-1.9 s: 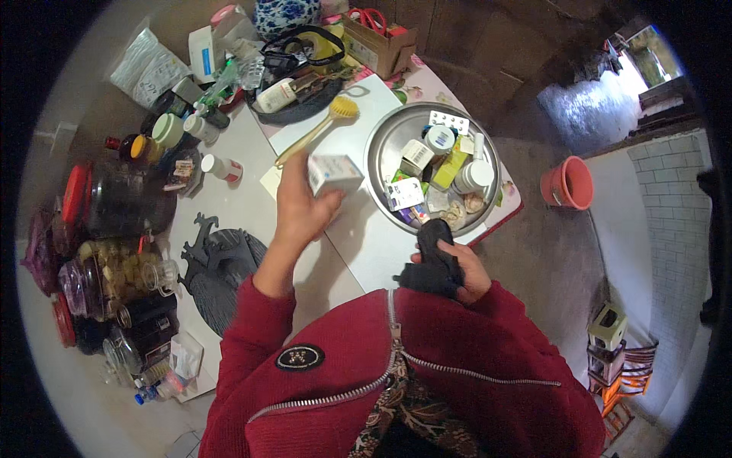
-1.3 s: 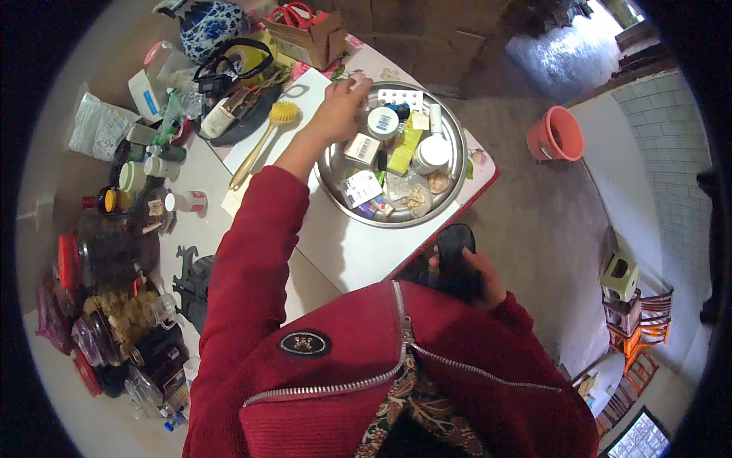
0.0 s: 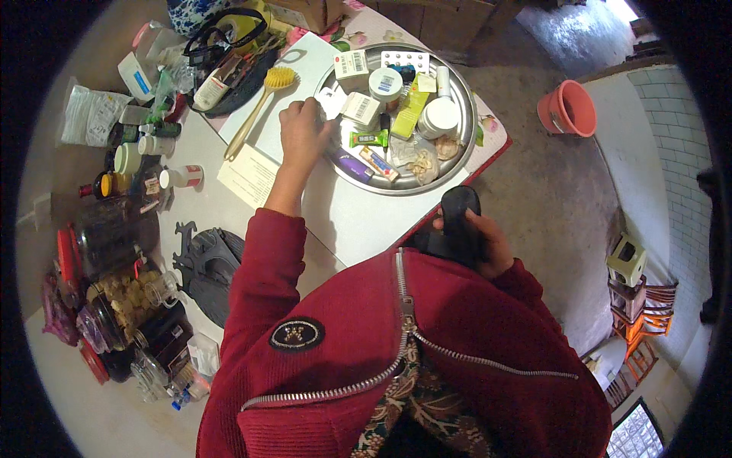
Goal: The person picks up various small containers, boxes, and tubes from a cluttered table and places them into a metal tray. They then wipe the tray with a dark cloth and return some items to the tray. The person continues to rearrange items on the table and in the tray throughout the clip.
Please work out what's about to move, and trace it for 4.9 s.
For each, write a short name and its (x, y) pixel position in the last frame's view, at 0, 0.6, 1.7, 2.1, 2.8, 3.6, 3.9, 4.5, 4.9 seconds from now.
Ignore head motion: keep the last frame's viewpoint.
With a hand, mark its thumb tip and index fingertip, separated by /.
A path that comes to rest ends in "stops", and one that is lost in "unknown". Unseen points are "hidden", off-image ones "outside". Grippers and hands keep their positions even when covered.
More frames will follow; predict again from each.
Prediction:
white pill bottle with wide cap: (438, 118) (438, 118) (438, 118) (438, 118) (454, 151) (415, 194) (387, 229) (384, 234) (356, 232)
black cloth: (454, 227) (467, 225) (473, 225) (480, 225) (535, 196) (422, 160) (385, 186) (388, 190) (413, 201)
left hand: (330, 123)/(316, 102) (433, 190)/(413, 144) (419, 188)/(423, 150) (449, 166)/(429, 120) (464, 173)/(459, 128) (413, 215)/(399, 188) (399, 255)/(376, 221) (391, 253)/(374, 224) (393, 252)/(343, 203)
right hand: (474, 208)/(446, 208) (487, 199)/(457, 199) (493, 204)/(467, 201) (498, 206)/(474, 200) (557, 189)/(524, 165) (418, 139)/(401, 152) (381, 181)/(370, 170) (374, 167)/(357, 183) (378, 176)/(357, 184)

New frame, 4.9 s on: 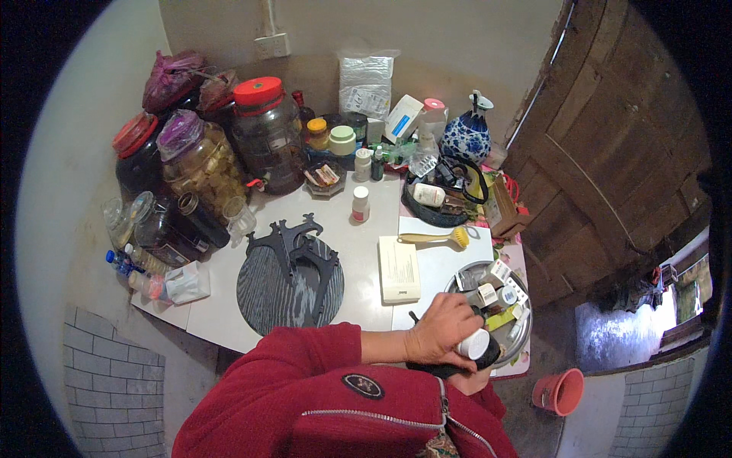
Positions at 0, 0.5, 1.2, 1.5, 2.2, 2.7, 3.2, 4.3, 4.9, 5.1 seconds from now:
white pill bottle with wide cap: (472, 342) (475, 365) (449, 313) (437, 328) (440, 327) (449, 338) (451, 333) (463, 326) (425, 286) (444, 304)
black cloth: (478, 358) (447, 314) (446, 342) (450, 345) (447, 350) (464, 355) (460, 350) (466, 352) (496, 381) (513, 408)
left hand: (473, 367)/(479, 326) (473, 389)/(489, 349) (461, 314)/(457, 305) (448, 337)/(452, 318) (448, 327)/(451, 315) (444, 342)/(458, 312) (441, 350)/(457, 340) (448, 341)/(462, 331) (416, 297)/(422, 269) (439, 311)/(452, 284)
right hand: (475, 332)/(458, 328) (471, 323)/(453, 315) (425, 352)/(472, 311) (460, 320)/(446, 315) (455, 324)/(450, 313) (470, 321)/(449, 319) (463, 330)/(454, 322) (459, 321)/(453, 316) (520, 366)/(507, 353) (539, 399)/(528, 379)

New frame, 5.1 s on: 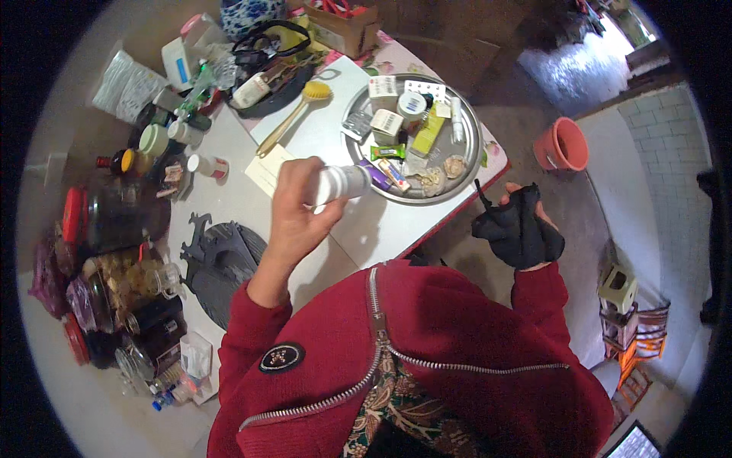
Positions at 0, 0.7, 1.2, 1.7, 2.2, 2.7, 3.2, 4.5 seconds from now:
white pill bottle with wide cap: (340, 184) (452, 134) (317, 186) (333, 188) stops
black cloth: (517, 229) (512, 260) (495, 239) (492, 238) (487, 242) (484, 240) (484, 239) (449, 242)
white and orange lighter: (393, 174) (393, 174) (393, 174) (393, 174) (399, 175) (404, 177) (411, 178) hidden
left hand: (340, 198)/(324, 163) (451, 151)/(455, 116) (320, 189)/(301, 165) (342, 196)/(321, 163) (397, 182)/(396, 178) (402, 174)/(407, 164) (405, 178)/(404, 160) (433, 247)/(429, 222)
right hand: (542, 202)/(511, 186) (533, 238)/(512, 225) (511, 217)/(496, 209) (512, 214)/(493, 209) (507, 219)/(486, 212) (502, 217)/(484, 214) (500, 220)/(483, 214) (430, 224)/(419, 212)

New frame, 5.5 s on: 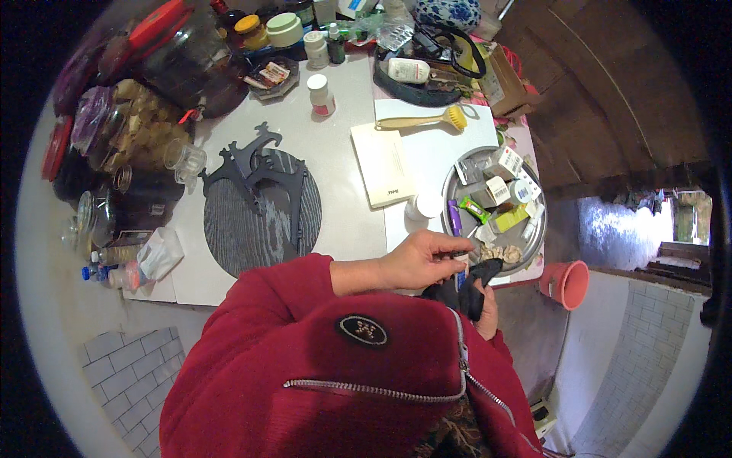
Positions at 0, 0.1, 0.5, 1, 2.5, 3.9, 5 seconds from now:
black cloth: (467, 292) (470, 290) (487, 307) (472, 323) (488, 323) (479, 324) (470, 327)
white and orange lighter: (461, 270) (457, 271) (261, 75) hidden hidden hidden hidden
purple lighter: (454, 218) (454, 218) (454, 218) (454, 218) hidden (475, 209) (268, 74)
left hand: (461, 269)/(469, 258) (454, 266)/(464, 256) (254, 68)/(251, 59) (272, 54)/(263, 45) (444, 221)/(443, 220) (477, 220)/(471, 215) (260, 69)/(245, 73)
right hand: (481, 277)/(470, 268) (477, 280)/(470, 273) (486, 305)/(485, 293) (490, 320)/(482, 313) (505, 317)/(494, 309) (499, 318)/(488, 309) (487, 323)/(479, 319)

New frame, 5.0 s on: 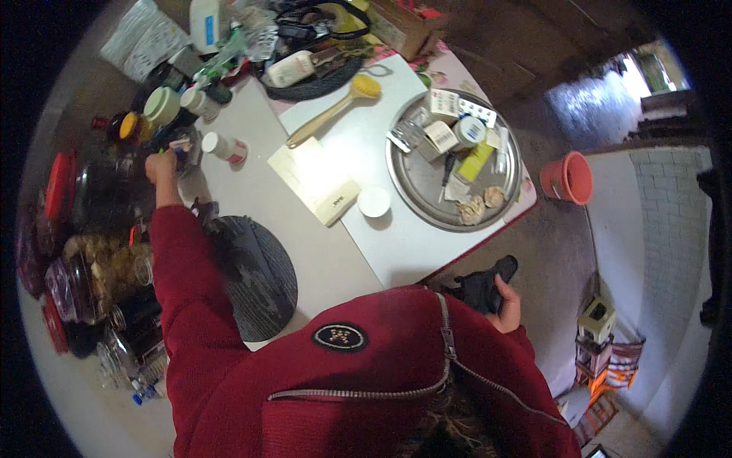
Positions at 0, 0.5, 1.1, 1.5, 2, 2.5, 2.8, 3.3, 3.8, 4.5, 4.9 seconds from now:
silver blister pack: (406, 134) (406, 134) (409, 121) (397, 116) (418, 177) (425, 189) stops
black cloth: (483, 287) (477, 284) (479, 285) (491, 279) (498, 278) (499, 278) (500, 277) (500, 272) (497, 278) (484, 288) (487, 301)
green candy packet: hidden (312, 111) (338, 110) (359, 109) (422, 151) (470, 190) (491, 209) (372, 256) (326, 245) (349, 248) (334, 247)
left hand: (170, 147)/(161, 158) (337, 127)/(329, 103) (385, 132)/(397, 123) (384, 122)/(381, 105) (417, 188)/(422, 170) (473, 224)/(487, 193) (479, 225)/(491, 191) (380, 262)/(387, 232) (329, 239)/(324, 222) (346, 249)/(344, 218) (333, 245)/(330, 236)
right hand: (498, 277)/(488, 275) (496, 271)/(484, 268) (497, 273)/(480, 270) (511, 264)/(493, 260) (518, 263)/(502, 259) (518, 263)/(503, 260) (519, 262)/(501, 259) (519, 257)/(501, 254) (512, 266)/(498, 260) (498, 279)/(489, 275) (504, 289)/(488, 285)

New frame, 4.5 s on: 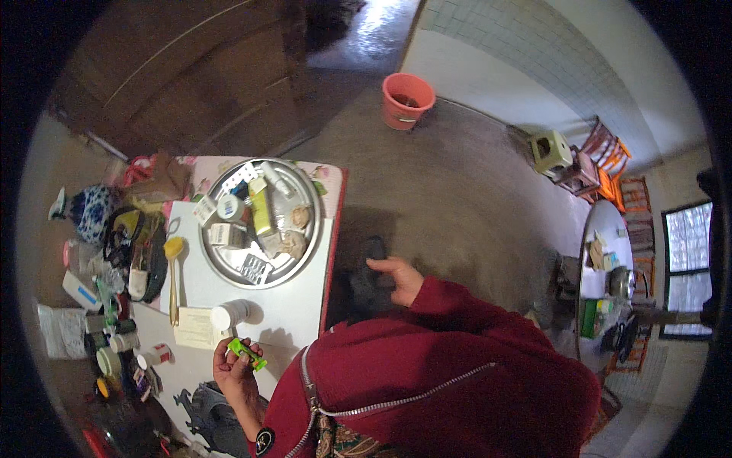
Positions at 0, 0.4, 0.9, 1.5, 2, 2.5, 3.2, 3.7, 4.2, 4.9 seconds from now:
black cloth: (366, 278) (379, 284) (373, 279) (376, 246) (381, 212) (361, 216) (362, 240) (371, 247) (385, 237) (352, 209)
long yellow-green box: (260, 207) (260, 207) (260, 207) (260, 207) (258, 203) (263, 242) (176, 354) (171, 349) (163, 340) (163, 340)
left hand: (244, 356)/(228, 339) (250, 356)/(247, 352) (258, 351)/(249, 350) (289, 245)/(269, 229) (271, 239)/(249, 222) (283, 267)/(254, 254) (195, 363)/(188, 370) (179, 314)/(151, 309) (242, 241)/(217, 234) (246, 272)/(217, 240)
right hand: (369, 261)/(360, 266) (380, 263)/(366, 273) (371, 253)/(362, 263) (371, 223)/(362, 235) (375, 197)/(370, 206) (355, 202)/(348, 209) (356, 220)/(350, 229) (366, 227)/(358, 238) (383, 214)/(372, 228) (355, 167)/(335, 184)

